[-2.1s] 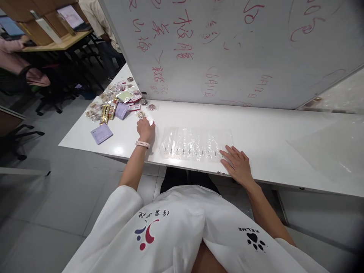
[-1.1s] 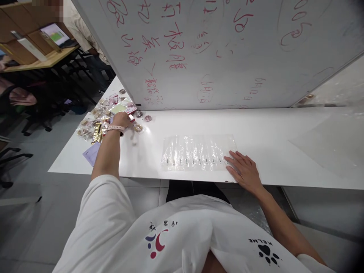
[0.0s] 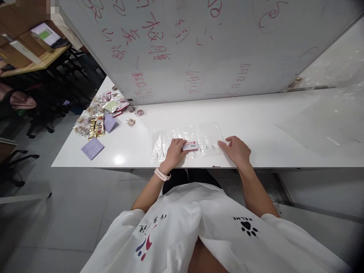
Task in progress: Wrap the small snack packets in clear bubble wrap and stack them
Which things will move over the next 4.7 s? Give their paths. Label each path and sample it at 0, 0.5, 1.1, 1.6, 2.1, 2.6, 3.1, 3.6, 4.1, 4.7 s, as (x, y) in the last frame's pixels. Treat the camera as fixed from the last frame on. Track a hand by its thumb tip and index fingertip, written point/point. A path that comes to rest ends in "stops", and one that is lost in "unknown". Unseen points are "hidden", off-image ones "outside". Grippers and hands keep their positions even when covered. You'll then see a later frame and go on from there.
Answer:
clear air-cushion wrap sheet with black marks: (189, 141) (186, 143) (178, 143) (176, 147) (178, 146) (187, 143) (191, 145) (190, 145) (191, 145) (189, 149)
red and white snack packet: (190, 146) (190, 146) (186, 147) (186, 151) (187, 151) (191, 149) (194, 151) (191, 152) (192, 152) (190, 156)
left hand: (187, 150)/(189, 143) (186, 150)/(188, 143) (172, 150)/(169, 140) (156, 150)/(156, 154) (167, 143)/(166, 149) (179, 142)/(185, 144) (179, 141)/(185, 141) (183, 150)/(177, 141) (190, 151)/(180, 141) (197, 163)/(194, 144)
right hand: (221, 142)/(226, 143) (211, 137)/(214, 142) (186, 151)/(181, 144) (184, 158)/(184, 151) (185, 154)/(185, 155) (189, 152)/(190, 148) (205, 147)/(194, 146) (203, 156)/(193, 148) (194, 148)/(199, 143) (194, 153)/(201, 147)

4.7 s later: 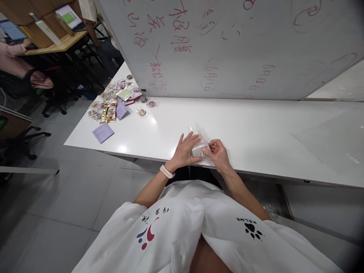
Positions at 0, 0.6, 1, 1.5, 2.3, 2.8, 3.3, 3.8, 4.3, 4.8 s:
clear air-cushion wrap sheet with black marks: (198, 144) (206, 157) (219, 154) (326, 113) (323, 91) (326, 92) (322, 86) (333, 88) (333, 88) hidden
red and white snack packet: (198, 152) (202, 155) (213, 153) (319, 118) hidden hidden hidden hidden hidden hidden
clear bubble wrap sheet: (329, 142) (329, 142) (329, 142) (329, 142) (329, 142) (329, 142) (329, 142) outside (221, 139) (200, 138)
left hand: (204, 160)/(203, 140) (207, 162)/(203, 155) (219, 159)/(210, 155) (193, 147)/(192, 140) (192, 146)/(195, 141) (192, 147)/(194, 142) (192, 147)/(195, 141) (193, 146)/(194, 142) (197, 149)/(195, 138) (201, 161)/(198, 144)
right hand: (203, 149)/(210, 145) (207, 155)/(209, 136) (218, 155)/(213, 145) (324, 111)/(321, 111) (317, 94)/(326, 96) (322, 97)/(336, 94) (311, 91)/(312, 90) (304, 139)/(317, 138) (206, 147)/(204, 135) (218, 153)/(216, 144)

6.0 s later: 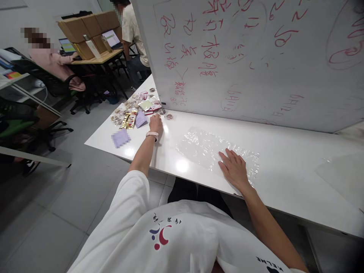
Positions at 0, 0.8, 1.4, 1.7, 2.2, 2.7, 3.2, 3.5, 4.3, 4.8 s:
clear bubble wrap sheet: (217, 154) (217, 160) (217, 160) (218, 160) (200, 155) (200, 155) (206, 156) (211, 158) (218, 155) (216, 165)
round tan snack packet: (157, 121) (183, 139) (213, 160) (212, 160) hidden hidden hidden hidden hidden hidden
round pink snack packet: (169, 117) (172, 118) (213, 156) (213, 156) (212, 157) (211, 159) (210, 160) (214, 162) hidden hidden
left hand: (160, 120)/(161, 116) (171, 125)/(175, 119) (217, 170)/(216, 150) (215, 168)/(216, 153) (211, 167)/(214, 154) (182, 150)/(177, 143) (205, 154)/(202, 154) (200, 150)/(212, 151) (224, 176)/(224, 158) (205, 189)/(219, 171)
right hand: (221, 163)/(220, 154) (223, 166)/(219, 158) (250, 162)/(251, 155) (256, 175)/(260, 183) (208, 156)/(204, 162) (205, 162)/(199, 160) (205, 163)/(206, 158) (208, 164)/(208, 158) (222, 160)/(217, 151) (213, 194)/(210, 161)

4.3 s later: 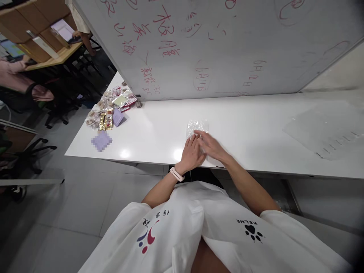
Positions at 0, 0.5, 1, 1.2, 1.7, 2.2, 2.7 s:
clear bubble wrap sheet: (197, 136) (197, 146) (199, 147) (199, 143) (196, 141) (196, 145) (234, 131)
round pink snack packet: hidden hidden hidden (198, 146) (197, 147) (196, 149) (236, 135)
left hand: (206, 154)/(203, 138) (190, 170)/(199, 151) (195, 144)/(192, 148) (196, 134)/(190, 143) (191, 141)/(187, 134) (199, 142)/(193, 134) (210, 142)/(205, 131)
right hand: (199, 140)/(194, 133) (198, 173)/(191, 143) (198, 147)/(197, 145) (197, 136)/(199, 138) (193, 146)/(191, 137) (196, 148)/(191, 139) (231, 132)/(225, 132)

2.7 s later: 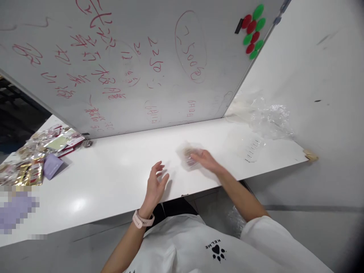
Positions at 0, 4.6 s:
large crumpled clear plastic wrap: (270, 120) (280, 70)
left hand: (170, 172)/(164, 161) (151, 181)/(153, 178)
right hand: (186, 158)/(182, 157) (279, 103)/(280, 104)

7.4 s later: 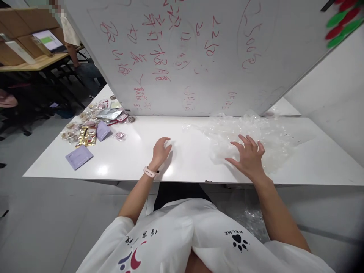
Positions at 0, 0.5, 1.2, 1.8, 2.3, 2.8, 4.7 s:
large crumpled clear plastic wrap: (250, 140) (263, 135) (239, 150) (262, 144) (256, 145) (267, 147) (265, 148)
thin clear plastic wrap sheet: hidden (194, 135) (171, 170) (186, 164) (184, 159) (159, 163) (188, 153)
left hand: (171, 144)/(171, 138) (179, 128)/(180, 129) (108, 154)/(106, 147) (183, 151)/(182, 149) (147, 138)/(143, 141) (81, 146)/(74, 152) (162, 136)/(162, 131)
right hand: (225, 155)/(228, 143) (305, 113)/(293, 117) (204, 179)/(193, 170) (225, 144)/(220, 140) (226, 145)/(224, 140) (233, 143)/(235, 139) unknown

